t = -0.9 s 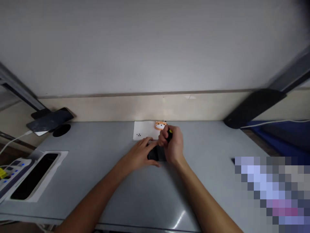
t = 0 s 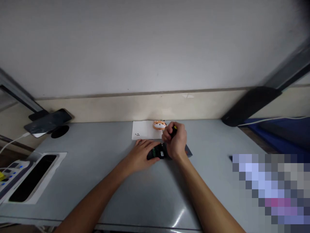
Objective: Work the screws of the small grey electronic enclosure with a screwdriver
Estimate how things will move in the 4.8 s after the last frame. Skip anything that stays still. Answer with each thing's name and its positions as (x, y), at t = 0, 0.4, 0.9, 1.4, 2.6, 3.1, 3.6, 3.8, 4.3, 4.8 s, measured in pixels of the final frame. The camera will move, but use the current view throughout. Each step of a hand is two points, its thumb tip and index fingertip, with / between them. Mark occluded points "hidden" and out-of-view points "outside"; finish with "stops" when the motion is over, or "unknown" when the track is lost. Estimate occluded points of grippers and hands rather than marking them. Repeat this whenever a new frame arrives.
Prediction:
black and yellow screwdriver: (173, 132) (174, 132) (171, 134) (171, 134) (171, 134) (173, 134) (180, 131) (181, 130) (180, 130) (163, 133)
left hand: (159, 159)/(162, 145) (156, 159)/(160, 146) (157, 159)/(161, 145) (156, 159)/(160, 146) (156, 160)/(160, 146) (156, 156)/(160, 146) (151, 147)/(153, 147) (148, 140)/(149, 142) (153, 133)/(152, 135) (140, 140)/(141, 142)
right hand: (173, 123)/(172, 132) (174, 122)/(174, 132) (171, 124)/(170, 134) (171, 124)/(170, 134) (170, 124)/(169, 135) (172, 124)/(172, 134) (182, 120)/(180, 132) (183, 120)/(181, 132) (181, 121)/(179, 131) (169, 123)/(163, 131)

